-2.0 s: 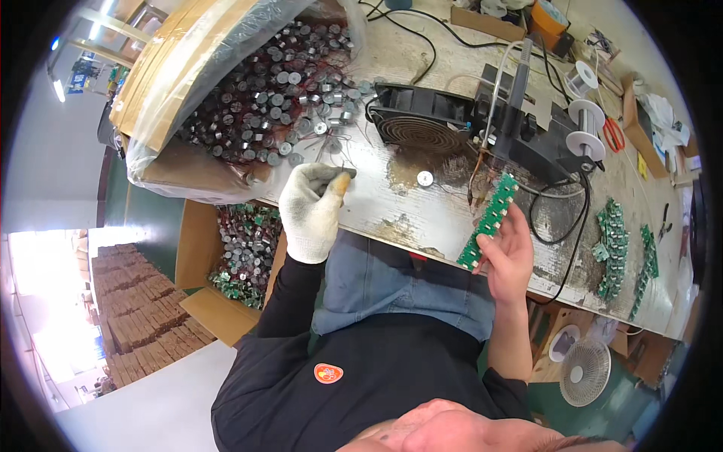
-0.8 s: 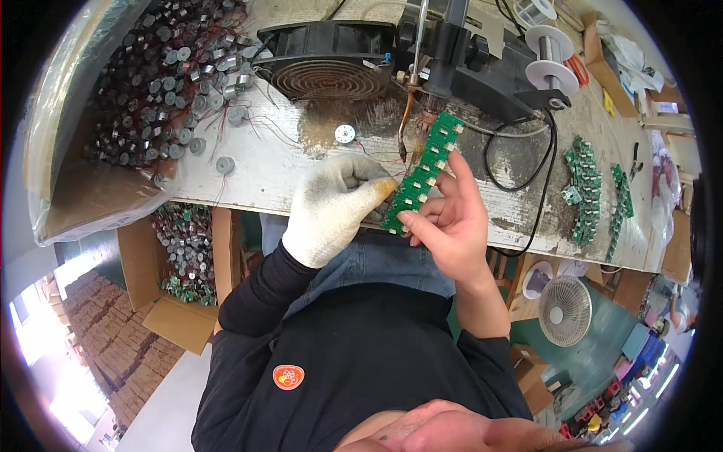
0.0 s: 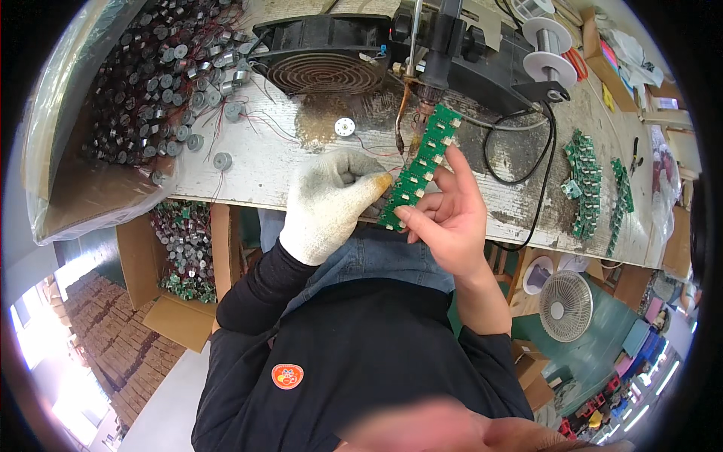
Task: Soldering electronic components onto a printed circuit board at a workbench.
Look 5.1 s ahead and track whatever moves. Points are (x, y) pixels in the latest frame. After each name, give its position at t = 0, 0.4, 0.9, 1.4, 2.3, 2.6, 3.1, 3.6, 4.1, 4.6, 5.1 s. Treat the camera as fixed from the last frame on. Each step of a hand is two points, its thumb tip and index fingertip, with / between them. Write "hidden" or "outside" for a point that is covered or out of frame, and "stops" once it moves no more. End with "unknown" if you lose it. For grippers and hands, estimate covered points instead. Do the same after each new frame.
green circuit board strip: (423, 167) (424, 166) (424, 166) (424, 165) (424, 170) (423, 170) (420, 170) (424, 169) (424, 168) (442, 152) (438, 144)
left hand: (382, 177)/(382, 177) (383, 175)/(383, 176) (385, 176)/(383, 177) (385, 174)/(383, 177) (392, 173)/(385, 177) (394, 174)/(385, 180) (391, 174)/(381, 178) (397, 173)/(387, 179) (396, 175)/(386, 180) (313, 176)/(299, 150) (269, 137)/(282, 116)

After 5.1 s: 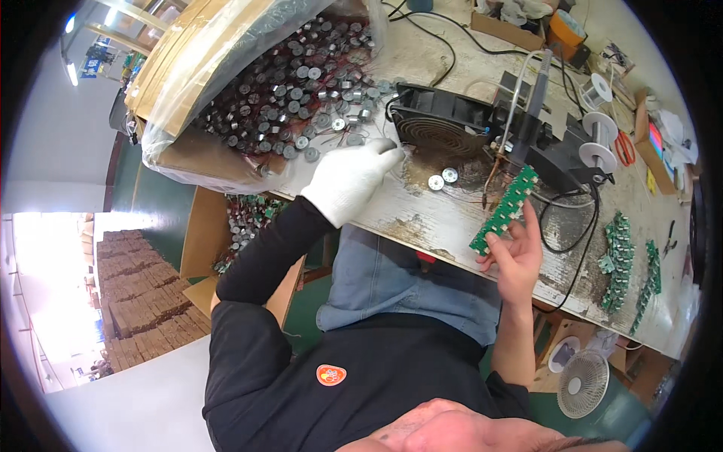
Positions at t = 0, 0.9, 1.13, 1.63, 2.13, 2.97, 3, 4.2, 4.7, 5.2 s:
small round metal motor with wires: (356, 140) hidden hidden hidden hidden hidden hidden (430, 203) stops
small round metal motor with wires: (336, 179) (336, 179) (336, 179) (336, 179) (336, 179) (336, 179) (336, 179) (336, 179) (348, 197) hidden
left hand: (380, 173)/(395, 159) (461, 237)/(461, 230) (469, 236)/(466, 235) (467, 233)/(462, 235) (469, 235)/(463, 238) (470, 221)/(466, 227) (469, 221)/(467, 226) (313, 215)/(325, 194) (358, 219)/(370, 205) (418, 216)/(418, 209)
right hand: (492, 237)/(521, 199) (480, 252)/(512, 205) (478, 254)/(511, 206) (480, 252)/(513, 204) (477, 256)/(512, 207) (478, 258)/(512, 208) (478, 258)/(512, 208) (487, 248)/(516, 207) stops

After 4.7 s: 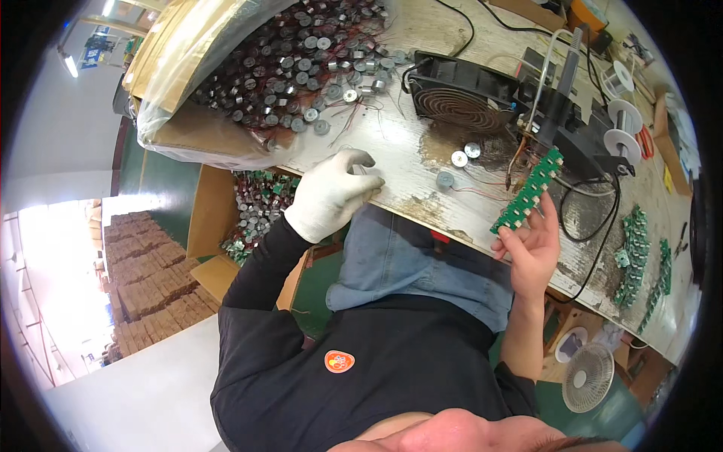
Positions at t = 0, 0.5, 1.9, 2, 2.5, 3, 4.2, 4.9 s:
green circuit board strip: (530, 192) (524, 189) (532, 180) (533, 178) (527, 182) (526, 183) (539, 183) (537, 182)
small round metal motor with wires: (358, 171) hidden hidden hidden hidden hidden (442, 191) (442, 191)
left hand: (369, 193)/(382, 179) (433, 192)/(433, 184) (484, 196)/(486, 203) (485, 195)/(487, 201) (483, 202)/(480, 207) (484, 206)/(480, 210) (388, 160)/(383, 146) (388, 117)/(386, 105)

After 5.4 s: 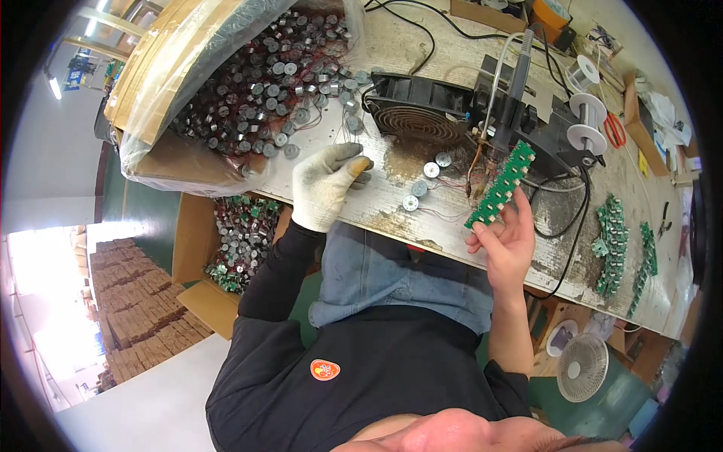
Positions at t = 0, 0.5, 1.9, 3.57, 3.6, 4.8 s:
green circuit board strip: (503, 186) (502, 185) (510, 178) (502, 185) (503, 186) (547, 205)
small round metal motor with wires: (354, 124) (370, 169) hidden hidden hidden hidden
left hand: (361, 160)/(360, 152) (401, 189)/(403, 186) (451, 204)/(451, 210) (450, 218)/(449, 218) (451, 218)/(450, 218) (562, 225)/(565, 218)
right hand: (481, 226)/(510, 186) (479, 228)/(510, 186) (482, 221)/(510, 185) (475, 230)/(502, 192) (475, 231)/(503, 193) (586, 222)/(579, 226)

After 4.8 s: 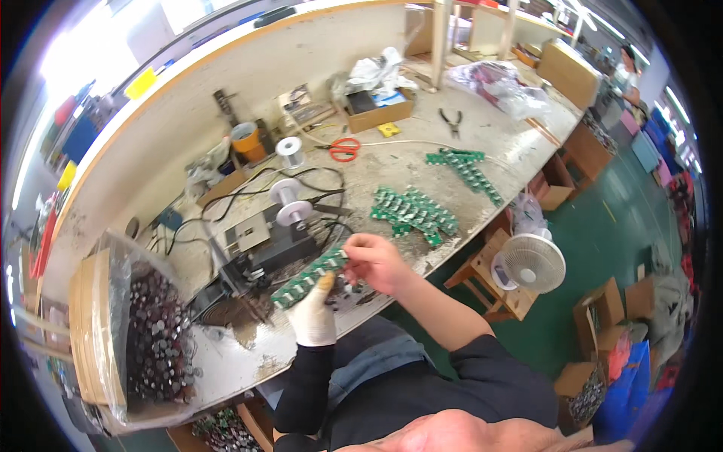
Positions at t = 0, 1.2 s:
green circuit board strip: (308, 278) (312, 259)
left hand: (327, 275)/(328, 267) (306, 274)/(307, 259)
right hand: (348, 246)/(349, 253) (317, 249)/(315, 248)

